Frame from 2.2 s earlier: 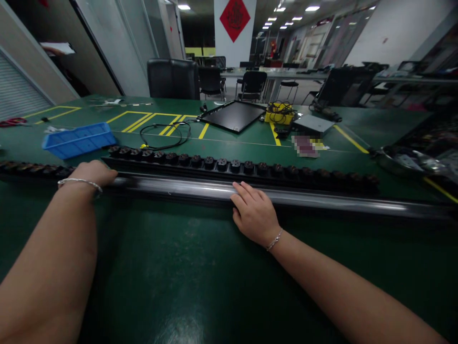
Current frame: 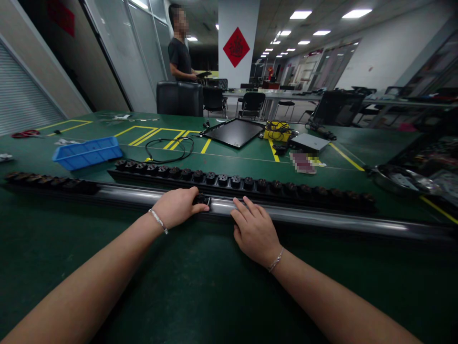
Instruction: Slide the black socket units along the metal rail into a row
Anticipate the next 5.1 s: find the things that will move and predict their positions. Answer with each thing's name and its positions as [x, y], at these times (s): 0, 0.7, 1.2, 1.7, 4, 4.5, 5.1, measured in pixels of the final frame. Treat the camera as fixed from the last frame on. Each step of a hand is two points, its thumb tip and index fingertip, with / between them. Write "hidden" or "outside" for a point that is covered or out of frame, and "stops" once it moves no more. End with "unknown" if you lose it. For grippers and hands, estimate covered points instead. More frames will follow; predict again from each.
black socket unit: [203, 202] [220, 204] [231, 205] [244, 206] hidden hidden hidden
left hand: [207, 207]/[195, 201] [214, 236]/[215, 201] [217, 227]/[226, 200] [220, 221]/[226, 197] [220, 222]/[225, 198] [220, 222]/[224, 197] [233, 228]/[235, 200]
right hand: [237, 225]/[231, 214] [237, 225]/[230, 213] [237, 227]/[224, 210] [247, 224]/[238, 214] unknown

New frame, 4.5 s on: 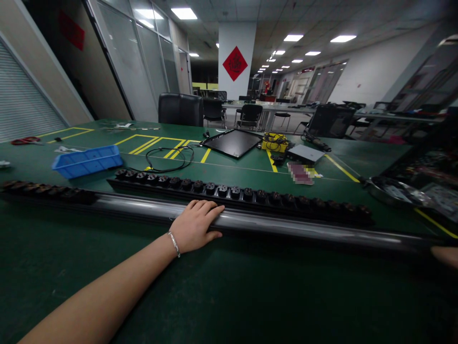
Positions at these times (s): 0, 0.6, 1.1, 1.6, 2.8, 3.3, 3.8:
black socket unit: [87, 197] [87, 197] [87, 197] [87, 197] [186, 219] [203, 215] [211, 212]
long metal rail: [223, 221] [223, 221] [247, 230] [259, 228] stops
left hand: [220, 234]/[224, 208] [233, 241]/[235, 212] [236, 247]/[238, 216] [212, 215]/[211, 208] [198, 227]/[201, 211] [227, 284]/[233, 267] [239, 321]/[263, 294]

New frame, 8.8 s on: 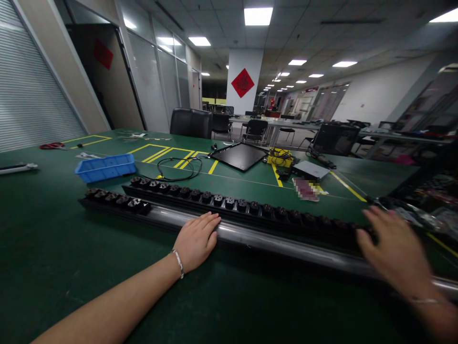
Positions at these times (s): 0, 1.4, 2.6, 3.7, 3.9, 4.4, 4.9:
black socket unit: [141, 206] [139, 205] [189, 221] [229, 230] [230, 230] [243, 232] [270, 237]
left hand: [215, 232]/[221, 219] [168, 212]/[163, 201] [188, 222]/[186, 208] [222, 246]/[222, 221] [223, 250]/[227, 224] [224, 249]/[225, 223] [216, 240]/[228, 230]
right hand: [338, 232]/[338, 215] [234, 247]/[232, 233] [233, 248]/[231, 232] [246, 290]/[234, 268] [226, 254]/[217, 233] [232, 248]/[230, 236] [261, 249]/[256, 248]

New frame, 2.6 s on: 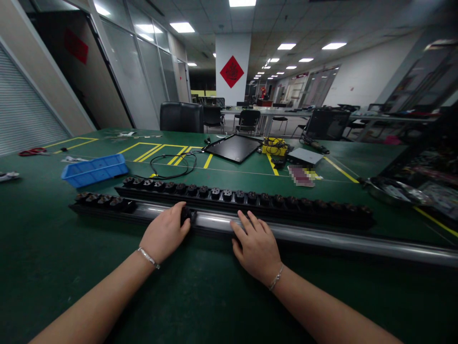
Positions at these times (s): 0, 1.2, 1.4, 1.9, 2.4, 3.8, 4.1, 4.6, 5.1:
black socket unit: [188, 216] [228, 222] [230, 222] [242, 222] [269, 225] [324, 236] hidden hidden hidden
left hand: [187, 218]/[183, 204] [222, 238]/[221, 214] [224, 241]/[226, 216] [225, 241]/[224, 215] [217, 233]/[228, 222] [216, 231]/[227, 221] [216, 231]/[227, 222] [217, 231]/[227, 223] [218, 231]/[224, 216]
right hand: [234, 239]/[230, 224] [249, 277]/[236, 257] [227, 245]/[217, 225] [233, 239]/[230, 228] [261, 237]/[257, 236] [313, 245]/[308, 248] [327, 243]/[323, 251] [332, 242]/[328, 244] [339, 238]/[336, 243]

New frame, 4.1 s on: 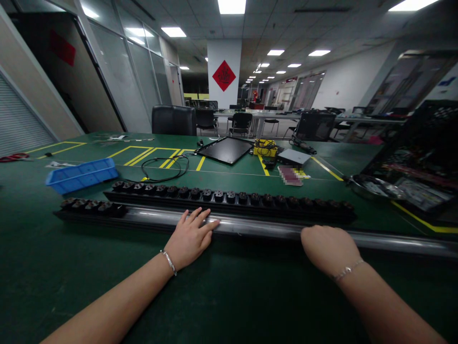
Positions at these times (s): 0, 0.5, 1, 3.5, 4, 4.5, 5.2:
left hand: [208, 232]/[219, 222] [209, 232]/[219, 223] [209, 232]/[215, 217] [210, 232]/[216, 217] [210, 232]/[216, 218] [210, 232]/[215, 214] [147, 207]/[139, 196]
right hand: [312, 238]/[309, 246] [317, 236]/[314, 239] [323, 233]/[321, 237] unknown

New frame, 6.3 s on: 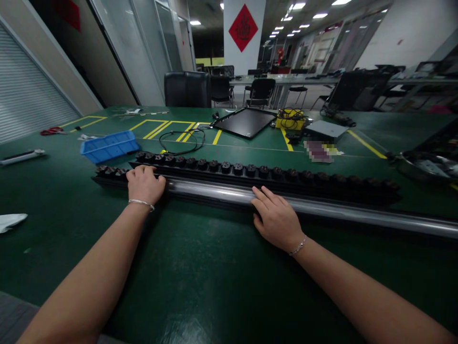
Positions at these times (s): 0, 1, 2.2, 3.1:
black socket unit: [156, 181] [170, 183] [210, 189] [237, 192]
left hand: [160, 176]/[155, 170] [160, 190]/[163, 188] [206, 215]/[206, 187] [231, 220]/[233, 191]

